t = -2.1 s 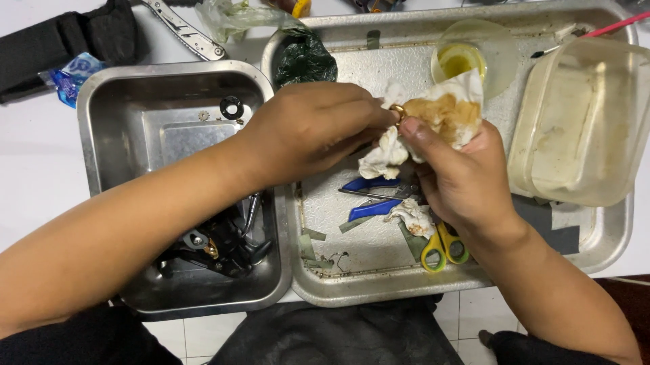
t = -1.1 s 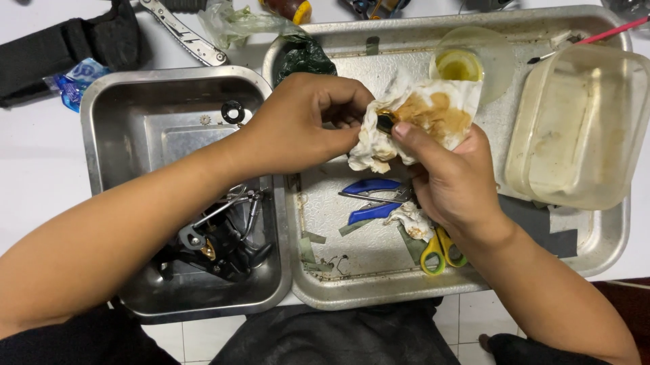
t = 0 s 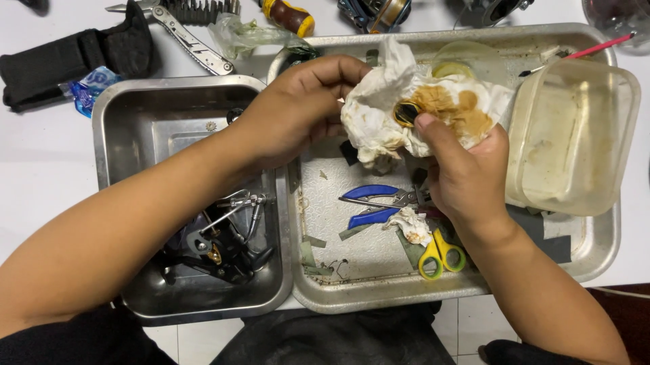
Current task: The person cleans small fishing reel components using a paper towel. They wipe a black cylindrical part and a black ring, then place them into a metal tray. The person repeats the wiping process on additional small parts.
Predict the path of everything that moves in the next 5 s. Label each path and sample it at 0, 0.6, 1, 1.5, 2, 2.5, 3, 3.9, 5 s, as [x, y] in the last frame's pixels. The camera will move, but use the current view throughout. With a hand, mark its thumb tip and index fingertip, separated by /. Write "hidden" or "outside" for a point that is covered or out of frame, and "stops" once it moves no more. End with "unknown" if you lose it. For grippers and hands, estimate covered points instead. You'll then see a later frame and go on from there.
stained white paper towel: [421, 107] [394, 121] [396, 124] [391, 133] [386, 145] [403, 117] [412, 109] [384, 122] [376, 108]
black cylindrical cap with gold rim: [407, 113] [392, 123] [382, 129] [382, 129] [381, 128] [381, 128] [380, 123] hidden hidden
left hand: [357, 103]/[375, 89] [377, 141]/[386, 118] [371, 138]/[380, 131] [378, 154]/[373, 144] [360, 149]/[369, 155] [346, 95]/[376, 101] [373, 139]/[383, 117] [377, 148]/[385, 122] [378, 142]/[383, 123]
right hand: [423, 115]/[432, 101] [395, 140]/[399, 123] [408, 139]/[404, 130] [401, 139]/[398, 124] [400, 140]/[398, 118] [416, 127]/[412, 117] [429, 117]/[429, 114] [396, 146]/[393, 123] [411, 132]/[396, 125]

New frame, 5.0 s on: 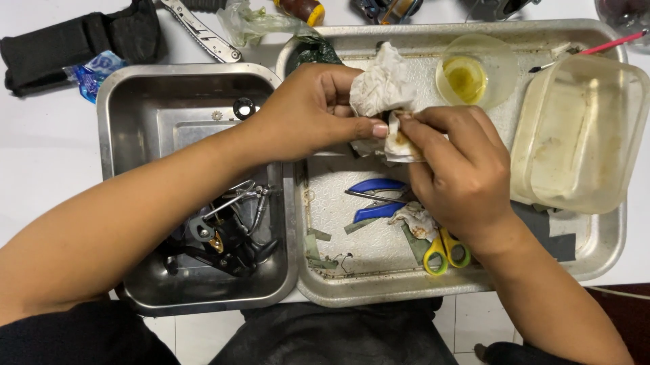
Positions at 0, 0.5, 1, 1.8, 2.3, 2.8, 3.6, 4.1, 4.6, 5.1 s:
stained white paper towel: [386, 101] [398, 121] [403, 96] [397, 154] [348, 226] stops
black cylindrical cap with gold rim: hidden [392, 125] [397, 127] [477, 106] [451, 53] [319, 97] [147, 154] stops
left hand: [387, 136]/[392, 117] [380, 137]/[399, 113] [383, 135]/[397, 111] [370, 151]/[354, 154] [349, 222]/[336, 155] [65, 70]/[80, 98] [134, 109]/[154, 94] [143, 111]/[159, 96] [148, 111]/[161, 96] [156, 125]/[161, 88]
right hand: [421, 127]/[406, 119] [417, 123]/[428, 106] [383, 144]/[415, 123] [505, 101]/[496, 108] [498, 44]/[472, 54] [205, 145]/[209, 141] [217, 93]/[212, 85] [274, 117]/[240, 120] [274, 132]/[266, 118] [257, 102]/[239, 102]

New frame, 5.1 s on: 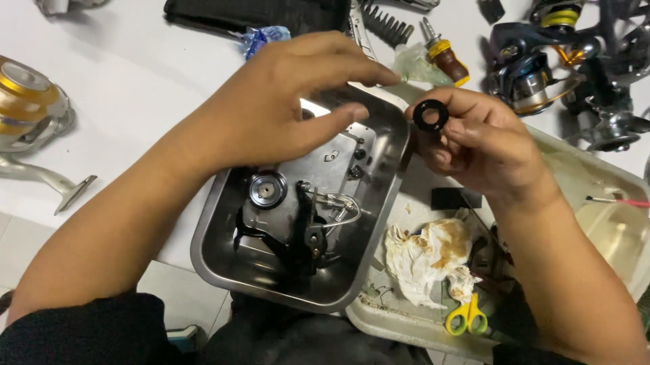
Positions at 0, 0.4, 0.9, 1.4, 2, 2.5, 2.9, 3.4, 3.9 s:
stained white paper towel: [427, 259] [427, 259] [427, 259] [479, 227] [542, 151] [494, 207] [495, 206] [490, 203] [501, 213]
flat black ring: [431, 116] [462, 151] [513, 149] [489, 165] hidden hidden hidden hidden hidden
left hand: [365, 111]/[392, 83] [438, 179]/[496, 144] [525, 178]/[544, 145] [481, 183]/[514, 157] [487, 171]/[517, 160] [502, 183]/[569, 135] [521, 193]/[522, 176] [511, 174]/[512, 170] [523, 182]/[535, 171]
right hand: [452, 131]/[416, 118] [479, 158]/[476, 169] [439, 241]/[436, 228] [498, 230]/[489, 224] [512, 209]/[508, 175] [509, 180]/[506, 175] [514, 181]/[519, 178] [519, 183]/[522, 169] [519, 178]/[532, 163]

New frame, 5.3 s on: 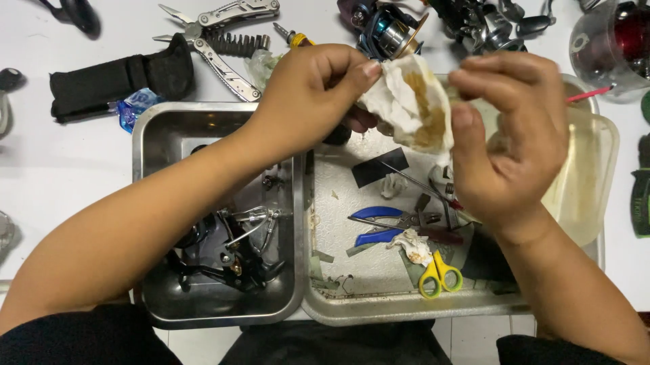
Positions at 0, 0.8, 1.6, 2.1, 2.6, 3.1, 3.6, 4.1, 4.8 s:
stained white paper towel: [408, 101] [393, 70] [411, 102] [400, 83] [407, 98] [405, 87] [399, 84] [395, 74] [383, 82]
flat black ring: hidden [394, 95] [404, 94] [410, 94] [416, 93] [421, 92] [412, 97] [413, 95] [423, 101]
left hand: [377, 68]/[365, 96] [385, 84]/[402, 73] [400, 130]/[405, 103] [392, 104]/[386, 109] [401, 120]/[395, 116] [403, 109]/[395, 106] [394, 101]/[398, 106] [392, 94]/[403, 93] [385, 100]/[397, 88]
right hand: [463, 102]/[458, 82] [404, 101]/[418, 95] [430, 109]/[420, 100] [417, 99]/[421, 96] [422, 107]/[417, 96] [433, 96]/[430, 97] [425, 91]/[427, 92] [426, 97]/[428, 94] [434, 98]/[442, 109]

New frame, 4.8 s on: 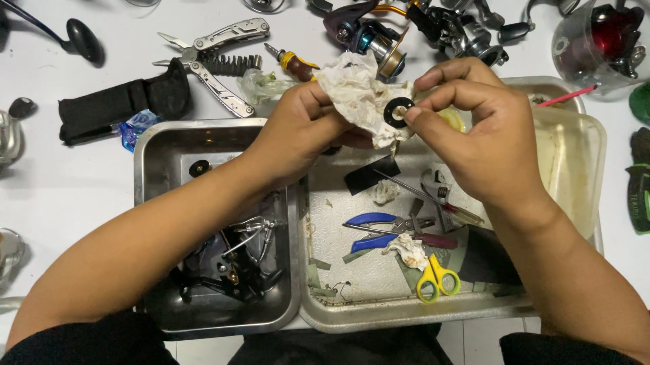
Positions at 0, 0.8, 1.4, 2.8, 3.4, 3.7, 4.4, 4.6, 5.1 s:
stained white paper towel: [362, 96] [369, 93] [375, 108] [368, 103] [366, 99] [370, 114] [362, 252] stops
flat black ring: [399, 113] [401, 112] [393, 119] [390, 123] [418, 120] [429, 123] [388, 136] [321, 139] [242, 159]
left hand: [363, 113]/[376, 101] [362, 107]/[369, 97] [383, 128]/[385, 118] [375, 131]/[379, 98] [361, 110]/[358, 115] [370, 137]/[347, 136] [263, 153]/[273, 125] [197, 138]/[204, 119] [195, 163]/[186, 174]
right hand: [410, 109]/[418, 119] [411, 107]/[421, 117] [395, 122]/[402, 128] [392, 135]/[399, 130] [428, 126]/[434, 124] [439, 122]/[443, 123] [393, 139]/[395, 114] [326, 137]/[323, 126] [254, 157]/[234, 144]

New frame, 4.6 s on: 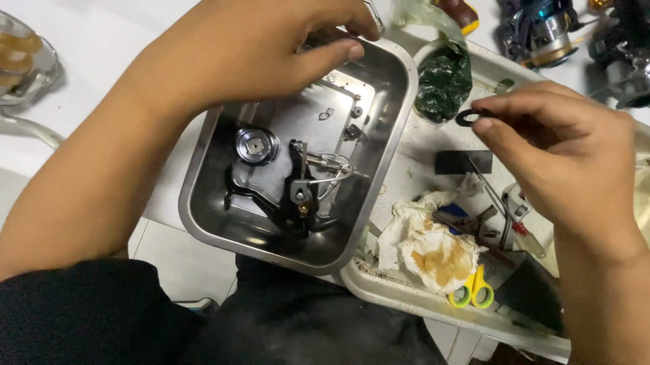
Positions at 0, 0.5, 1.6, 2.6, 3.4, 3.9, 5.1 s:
stained white paper towel: [431, 246] [431, 246] [431, 246] [431, 246] [490, 181] [573, 155] [576, 91]
flat black ring: [471, 118] [358, 98] [323, 106] [323, 106] [323, 106] [323, 106] hidden
small silver reel part: [326, 115] [326, 115] [326, 115] [343, 113] [557, 146] [586, 114] hidden
left hand: [353, 53]/[366, 33] [308, 79]/[292, 87] [308, 118]/[297, 98] [326, 119]/[327, 113] [516, 144]/[523, 147] [550, 114]/[544, 115] [562, 49]/[621, 25]
right hand: [478, 119]/[482, 105] [373, 102]/[357, 77] [417, 77]/[405, 71] [548, 207]/[544, 186] [523, 195]/[523, 195] [606, 150]/[602, 143] [601, 115]/[633, 78]

